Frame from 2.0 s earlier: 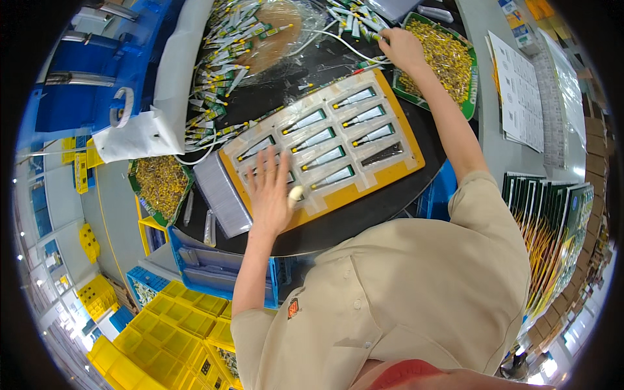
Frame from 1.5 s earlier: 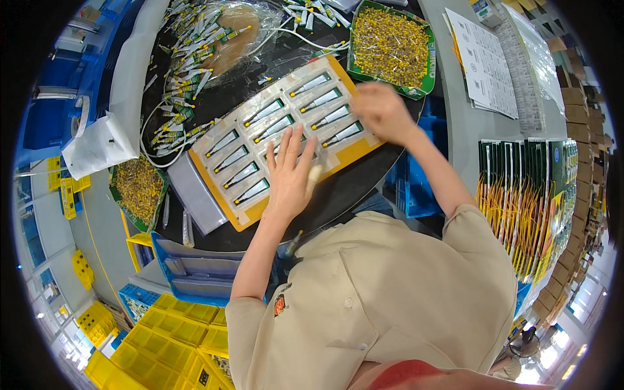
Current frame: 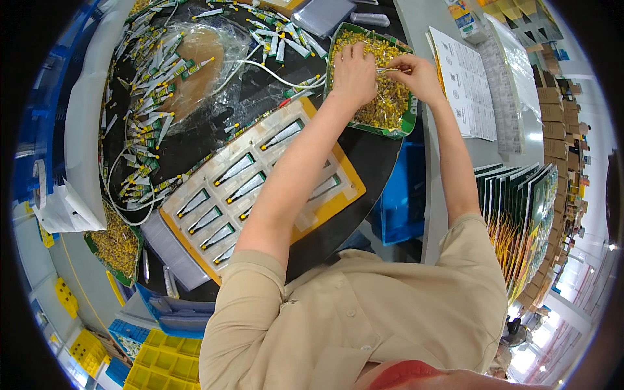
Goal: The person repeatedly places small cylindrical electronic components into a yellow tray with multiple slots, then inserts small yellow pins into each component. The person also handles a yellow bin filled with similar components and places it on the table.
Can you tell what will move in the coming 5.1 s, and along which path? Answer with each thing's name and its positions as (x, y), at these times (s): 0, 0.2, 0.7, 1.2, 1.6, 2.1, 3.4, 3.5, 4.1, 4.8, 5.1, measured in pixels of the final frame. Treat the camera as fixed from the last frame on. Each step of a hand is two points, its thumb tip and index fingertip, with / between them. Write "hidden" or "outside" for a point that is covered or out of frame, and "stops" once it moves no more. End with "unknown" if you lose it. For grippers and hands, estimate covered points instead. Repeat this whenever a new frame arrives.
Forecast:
bunch of small yellow pins: (383, 71) (389, 68) (369, 81) (235, 182) (229, 209) (295, 126) (265, 221) (262, 224) (236, 167) (265, 194) (281, 212)
left hand: (381, 77)/(376, 57) (384, 80)/(383, 61) (372, 93)/(375, 60) (233, 191)/(232, 183) (223, 223)/(221, 215) (185, 205)/(183, 195) (258, 230)/(257, 221) (257, 235)/(255, 226) (206, 218)/(203, 212) (222, 245)/(217, 237) (190, 223)/(185, 217)
right hand: (390, 72)/(390, 65) (392, 72)/(389, 63) (369, 85)/(364, 79) (244, 178)/(237, 173) (236, 204)/(228, 197) (297, 128)/(291, 123) (280, 221)/(271, 214) (273, 228)/(264, 221) (240, 167)/(235, 163) (268, 196)/(258, 189) (288, 214)/(282, 208)

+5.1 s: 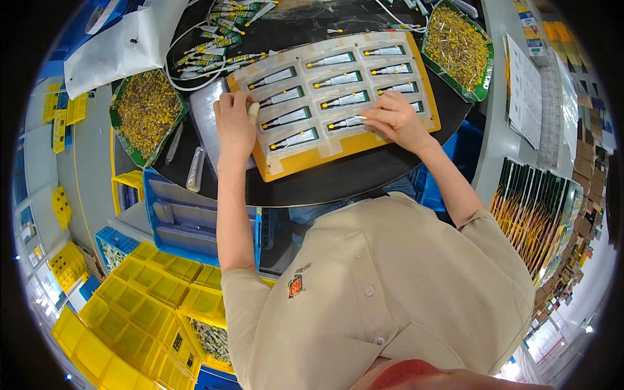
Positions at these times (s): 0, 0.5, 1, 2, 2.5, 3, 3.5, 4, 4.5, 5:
printed backing card: (525, 94) (525, 94) (525, 94) (525, 94) (525, 94) (525, 94) (523, 91) (520, 90) (481, 69) (344, 120)
bunch of small yellow pins: (362, 118) (329, 55) (285, 96) hidden hidden hidden hidden hidden hidden hidden
left hand: (251, 107)/(249, 97) (252, 108)/(250, 99) (260, 113)/(258, 105) (302, 165)/(297, 135) (357, 125)/(353, 94) (359, 139)/(348, 103) (346, 157)/(350, 127) (329, 155)/(316, 126) (297, 112)/(284, 89) (294, 101)/(281, 73)
right hand: (367, 123)/(364, 114) (334, 58)/(331, 52) (292, 101)/(291, 98) (404, 66)/(402, 62) (342, 62)/(343, 56) (414, 104)/(406, 88) (509, 92)/(514, 93) (543, 93)/(541, 83) (500, 126)/(512, 105) (398, 176)/(382, 173)

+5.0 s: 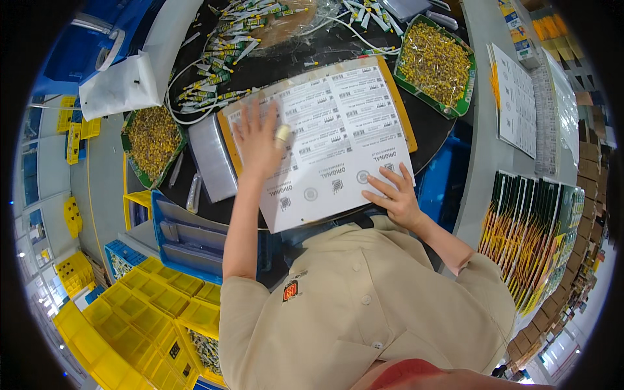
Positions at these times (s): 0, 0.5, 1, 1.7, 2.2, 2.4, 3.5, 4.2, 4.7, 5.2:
yellow bin of tubes: (203, 351) (203, 351) (203, 351) (235, 336) (226, 336) (214, 354) (418, 44) (384, 84) (267, 98) (244, 309)
printed backing card: (327, 144) (318, 137) (274, 195) stops
left hand: (280, 129)/(268, 104) (305, 122)/(281, 87) (229, 367)/(222, 380) (235, 380)/(237, 380) outside/(238, 388) outside (229, 49)/(252, 46) (215, 42)/(232, 39) (41, 114)/(67, 69) (197, 345)/(182, 334)
right hand: (381, 195)/(365, 193) (362, 65)/(346, 57) (201, 296)/(195, 292) (231, 293)/(217, 278) (198, 250)/(198, 248) (153, 165)/(165, 168) (595, 160)/(598, 160) (578, 189)/(583, 184) (466, 127)/(465, 117) (385, 103)/(369, 75)

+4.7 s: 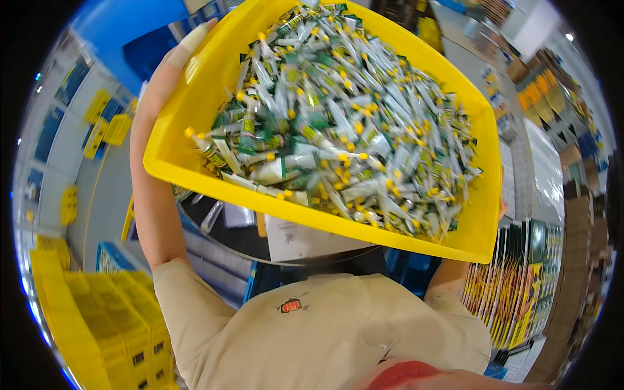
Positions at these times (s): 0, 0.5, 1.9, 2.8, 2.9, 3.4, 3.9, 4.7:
yellow bin of tubes: (336, 132) (277, 280) (195, 360) stops
printed backing card: (307, 242) (307, 242) (307, 242) (353, 185) (350, 185) (261, 178) (216, 128) hidden
yellow slotted tray: hidden hidden (346, 165) (346, 165) (348, 170) (277, 172) (229, 129) hidden
round black turntable: (323, 86) (323, 86) (323, 86) (332, 96) (337, 92) (340, 96) (327, 98) (335, 109)
left hand: (190, 41)/(213, 34) (186, 351)/(167, 338) (298, 183)/(306, 164) (354, 179)/(350, 153) (353, 176)/(349, 151) (305, 145)/(293, 114) (282, 254)/(289, 244) (189, 223)/(190, 223)
right hand: (460, 189)/(460, 182) (403, 159)/(392, 140) (282, 123)/(276, 103) (449, 183)/(438, 179) (448, 182)/(438, 178) (366, 271)/(365, 276) (332, 135)/(327, 119) (337, 84)/(334, 75)

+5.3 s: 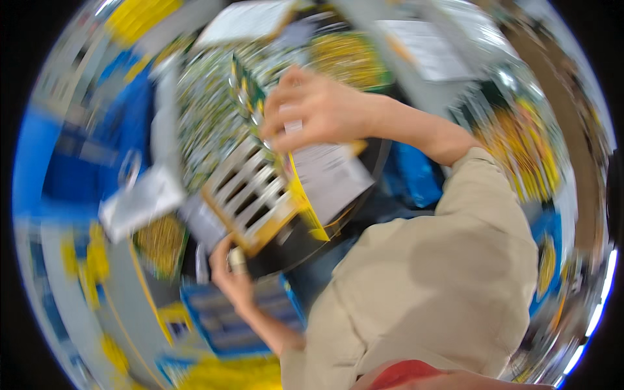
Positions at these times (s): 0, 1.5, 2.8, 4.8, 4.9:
stack of clear plastic blisters: hidden (230, 220) (273, 241) (284, 204) (282, 199)
left hand: (239, 253)/(229, 242) (229, 205)/(228, 215) (275, 232)/(273, 236) (285, 200)/(285, 203) (282, 194)/(282, 197)
right hand: (293, 139)/(283, 144) (244, 211)/(239, 203) (261, 211)/(252, 205) (283, 173)/(267, 156) (283, 172)/(267, 157)

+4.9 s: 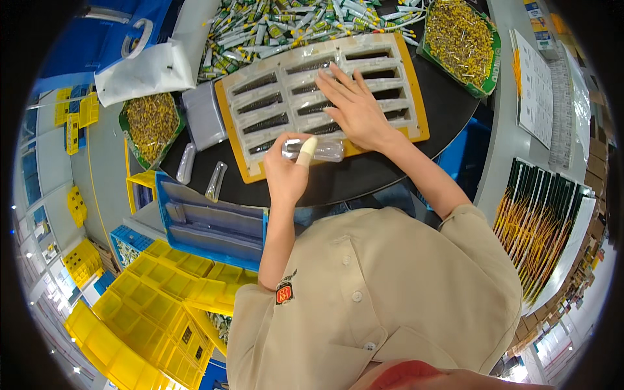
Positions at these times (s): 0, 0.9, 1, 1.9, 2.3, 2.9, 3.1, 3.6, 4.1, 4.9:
stack of clear plastic blisters: (313, 149) (356, 128) (371, 146) (212, 177) (218, 177) stops
small yellow-capped tube: hidden hidden hidden outside (366, 56) (363, 52) stops
small yellow-capped tube: hidden hidden hidden hidden hidden (260, 26) (266, 80) (275, 101) (263, 104) (263, 104)
small yellow-capped tube: hidden hidden hidden hidden hidden hidden (315, 35) (267, 82) (259, 84) (259, 84)
small yellow-capped tube: hidden hidden hidden hidden hidden hidden hidden hidden (245, 125) (263, 118)
left hand: (315, 137)/(311, 138) (364, 116)/(356, 123) (371, 129)/(365, 134) (221, 155)/(209, 153) (290, 46)/(264, 32) (265, 25)/(262, 17) (259, 76)/(254, 63) (264, 102)/(267, 87) (276, 153)/(283, 140) (271, 117)/(270, 109)
right hand: (328, 109)/(319, 82) (377, 114)/(375, 103) (385, 100)/(382, 89) (356, 4)/outside (379, 52)/(378, 48) (315, 76)/(309, 70) (320, 33)/(318, 26) (263, 62)/(263, 55) (275, 115)/(273, 108) (347, 83)/(335, 80)

